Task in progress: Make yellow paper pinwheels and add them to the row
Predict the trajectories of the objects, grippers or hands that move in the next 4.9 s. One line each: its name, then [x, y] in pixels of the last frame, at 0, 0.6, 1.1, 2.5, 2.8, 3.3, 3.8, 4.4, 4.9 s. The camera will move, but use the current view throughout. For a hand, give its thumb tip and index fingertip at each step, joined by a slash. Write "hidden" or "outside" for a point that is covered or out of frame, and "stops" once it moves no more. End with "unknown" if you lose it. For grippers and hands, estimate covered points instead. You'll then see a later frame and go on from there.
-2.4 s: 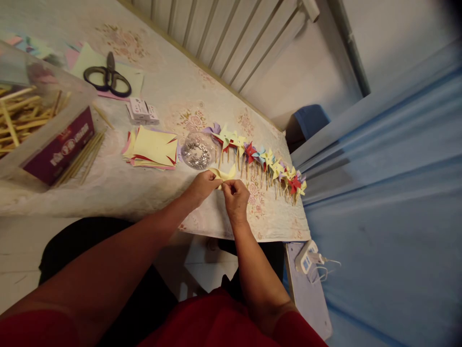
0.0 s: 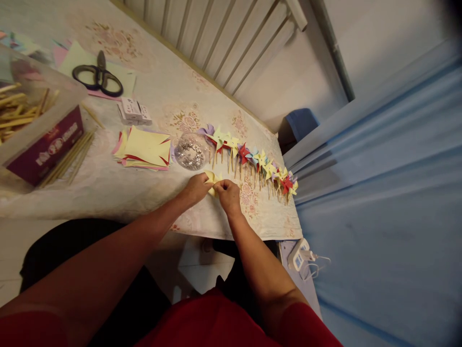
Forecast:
right hand: [216, 185]/[216, 189] [215, 185]/[214, 188] [214, 184]/[213, 187] [213, 181]/[214, 184] [214, 180]/[219, 181] [215, 180]/[215, 183] [215, 182]/[214, 182] [216, 182]/[215, 184] [234, 200]/[231, 201]

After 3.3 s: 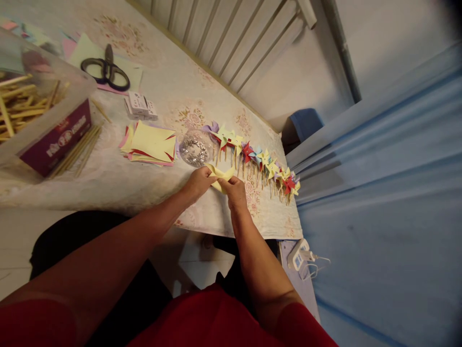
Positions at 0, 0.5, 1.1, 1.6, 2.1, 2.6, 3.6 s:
yellow paper pinwheel: [220, 175] [221, 176] [222, 179] [218, 181] [206, 187] [209, 194] [212, 187]
left hand: [218, 178]/[217, 176] [218, 180]/[220, 178] [224, 184]/[221, 179] [218, 183]/[216, 177] [207, 189]/[203, 182] [211, 198]/[203, 191] [214, 188]/[211, 182]
right hand: [219, 177]/[219, 180] [219, 179]/[218, 180] [220, 179]/[219, 181] [236, 198]/[233, 199] [233, 199]/[228, 200] stops

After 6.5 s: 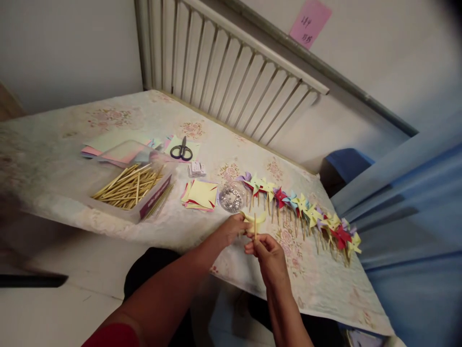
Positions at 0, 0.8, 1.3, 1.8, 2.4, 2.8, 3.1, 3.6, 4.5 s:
thin wooden stick: [255, 234] [279, 236] [280, 240] [278, 243] stops
right hand: [252, 238]/[252, 240] [277, 238]/[275, 236] [279, 237]/[275, 230] [278, 239]/[278, 239] [279, 240]/[279, 237] [282, 237]/[279, 238] [281, 237]/[278, 237] [279, 236]/[277, 234] [278, 237]/[276, 238]

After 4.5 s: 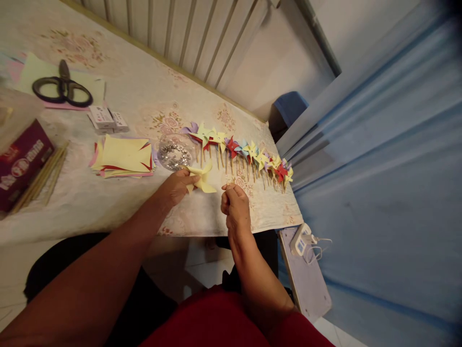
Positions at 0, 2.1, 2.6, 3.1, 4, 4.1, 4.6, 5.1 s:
thin wooden stick: [227, 194] [226, 198] [226, 200] stops

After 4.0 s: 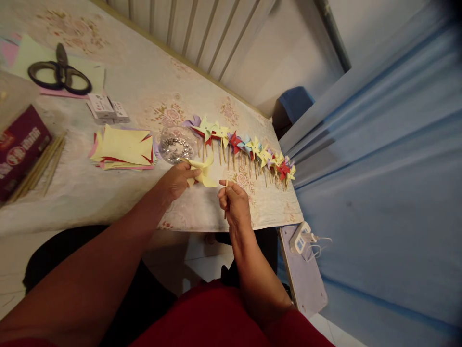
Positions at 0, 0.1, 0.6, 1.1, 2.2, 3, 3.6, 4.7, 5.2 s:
yellow paper pinwheel: [203, 173] [202, 173] [202, 172] [202, 172] [201, 171] [204, 173] [208, 181] [222, 249] [222, 259]
thin wooden stick: [226, 199] [226, 199] [225, 199] [225, 199] hidden [225, 190] [227, 190] [238, 246] [235, 260]
left hand: [203, 172]/[202, 169] [203, 172]/[202, 169] [204, 171]/[203, 168] [203, 172]/[202, 170] [203, 172]/[201, 168] [205, 173]/[204, 170] [208, 182]/[205, 177] [234, 253]/[213, 241] [235, 259]/[211, 251]

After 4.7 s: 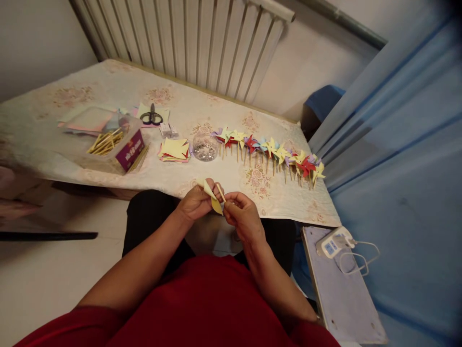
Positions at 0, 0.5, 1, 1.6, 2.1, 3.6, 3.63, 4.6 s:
yellow paper pinwheel: [211, 195] [210, 199] [210, 200] [210, 199] [211, 198] [215, 184] [215, 184] [220, 183]
thin wooden stick: [224, 198] [220, 204] [220, 206] [219, 206] [220, 206] [222, 205] [222, 205] [226, 202]
left hand: [215, 194]/[208, 193] [214, 196]/[206, 197] [215, 197]/[205, 198] [214, 197]/[207, 197] [216, 198]/[206, 197] [216, 184]/[215, 180] [216, 184]/[214, 181] [214, 183]/[209, 188]
right hand: [223, 203]/[223, 200] [219, 209]/[219, 205] [218, 210]/[218, 207] [219, 210]/[219, 207] [218, 208]/[218, 206] [223, 209]/[224, 209] stops

